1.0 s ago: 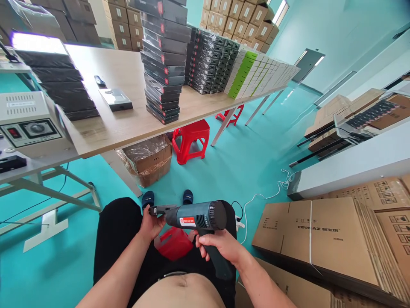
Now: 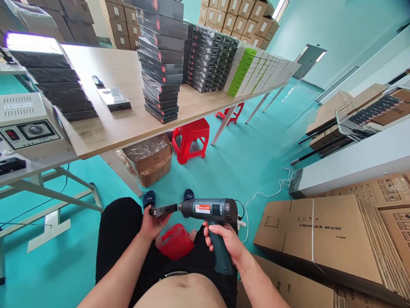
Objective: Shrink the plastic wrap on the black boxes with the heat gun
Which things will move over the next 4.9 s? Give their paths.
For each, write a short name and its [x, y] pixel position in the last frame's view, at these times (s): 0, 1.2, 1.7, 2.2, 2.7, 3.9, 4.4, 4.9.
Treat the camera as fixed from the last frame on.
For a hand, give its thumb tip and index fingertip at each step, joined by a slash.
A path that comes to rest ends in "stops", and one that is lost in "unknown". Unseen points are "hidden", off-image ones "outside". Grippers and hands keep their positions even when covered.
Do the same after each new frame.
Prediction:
blue-gray heat gun: [212, 215] [215, 227] [217, 214] [213, 209] [221, 230] [223, 220] [222, 212] [217, 233]
plastic-wrapped black box: [164, 210] [160, 212] [168, 223] [169, 224] [164, 215] [175, 211] [170, 219] [159, 220]
left hand: [155, 205]/[161, 206] [155, 213]/[156, 207] [163, 216]/[166, 213] [165, 216]/[167, 214] [157, 212]/[157, 209] [169, 215]/[168, 207] [165, 218]/[166, 212] [157, 203]/[169, 204]
right hand: [212, 226]/[206, 224] [217, 241]/[210, 238] [218, 227]/[209, 224] [212, 222]/[205, 220] [223, 247]/[215, 245] [222, 232]/[216, 229] [220, 222]/[213, 220] [224, 252]/[216, 248]

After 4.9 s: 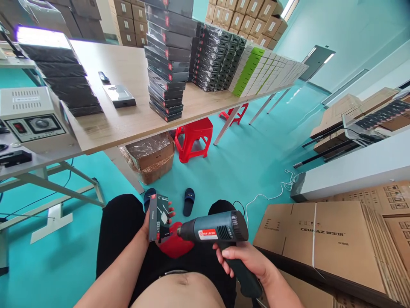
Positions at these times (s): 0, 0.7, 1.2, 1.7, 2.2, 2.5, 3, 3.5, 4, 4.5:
blue-gray heat gun: [218, 233] [229, 215] [227, 215] [209, 219] [207, 221] [216, 216] [219, 213] [201, 221] [206, 215] [228, 218]
plastic-wrapped black box: [160, 217] [179, 206] [178, 208] [171, 212] [171, 212] [175, 209] [177, 209] [166, 211] [173, 211] [174, 207]
left hand: [158, 201]/[170, 203] [176, 213]/[175, 206] [171, 215]/[174, 204] [170, 218]/[176, 208] [169, 217]/[175, 207] [167, 215]/[171, 205] [166, 216]/[173, 206] [165, 215]/[171, 206] [167, 216]/[173, 207] [166, 213]/[170, 203]
right hand: [224, 252]/[216, 248] [229, 226]/[221, 223] [226, 226]/[219, 223] [211, 234]/[204, 231] [205, 238]/[199, 234] [212, 228]/[208, 227] [215, 224]/[210, 221] [202, 236]/[198, 234] [203, 229]/[199, 229] [226, 226]/[221, 226]

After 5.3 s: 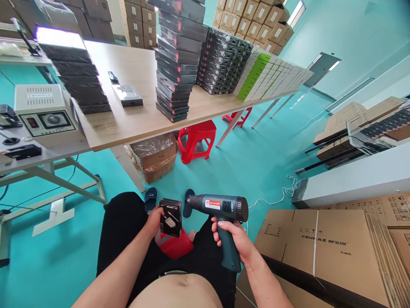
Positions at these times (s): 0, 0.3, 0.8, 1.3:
blue-gray heat gun: [221, 211] [208, 215] [215, 239] [217, 232]
plastic-wrapped black box: [170, 217] [167, 218] [165, 213] [160, 214]
left hand: [164, 214]/[166, 209] [160, 211]/[162, 208] [157, 209]/[159, 204] [158, 199]/[173, 202]
right hand: [219, 222]/[212, 219] [207, 232]/[200, 229] [216, 258]/[208, 254] [225, 249]/[216, 245]

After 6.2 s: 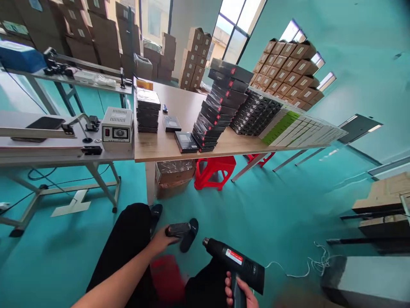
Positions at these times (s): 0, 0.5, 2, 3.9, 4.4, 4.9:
blue-gray heat gun: [238, 265] [238, 270] [241, 270] [210, 239] [210, 246] [213, 238]
plastic-wrapped black box: [178, 229] [183, 242] [177, 244] hidden hidden [170, 234]
left hand: [181, 235]/[180, 227] [183, 249]/[183, 241] [178, 234]/[180, 230] unknown
right hand: [237, 279]/[231, 277] [236, 287]/[227, 281] [241, 285]/[230, 280] [205, 248]/[202, 247] [209, 266]/[204, 262] [207, 252]/[202, 249]

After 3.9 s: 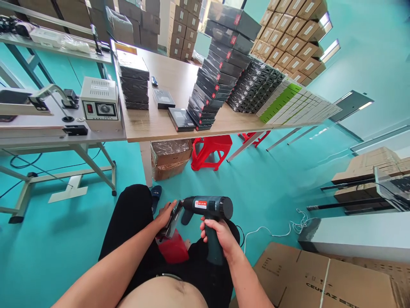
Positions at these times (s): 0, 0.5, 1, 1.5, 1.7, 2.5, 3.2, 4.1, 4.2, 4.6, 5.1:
blue-gray heat gun: [210, 211] [211, 218] [213, 211] [204, 226] [222, 223] [210, 214] [211, 207] [207, 216] [200, 234] [221, 207] [223, 226]
right hand: [206, 220]/[202, 219] [211, 233]/[205, 231] [208, 223]/[203, 220] [208, 242]/[201, 238] [220, 235]/[213, 232] [211, 229]/[204, 226] [207, 219]/[201, 215] [209, 238]/[203, 234] [204, 254]/[201, 253] [217, 219]/[213, 216] [221, 237]/[214, 234]

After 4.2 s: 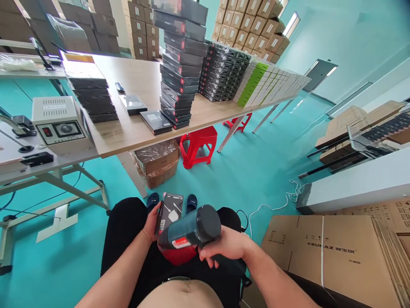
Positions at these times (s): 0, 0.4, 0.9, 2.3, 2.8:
blue-gray heat gun: [194, 231] [212, 200] [218, 217] [218, 216] [224, 219]
plastic-wrapped black box: [170, 212] [170, 214] [169, 208] stops
left hand: [165, 203]/[175, 205] [165, 204]/[175, 206] [159, 199]/[167, 201] stops
right hand: [201, 250]/[198, 249] [210, 212]/[206, 210] [217, 228]/[211, 227] [217, 227]/[210, 225] [223, 231]/[216, 228]

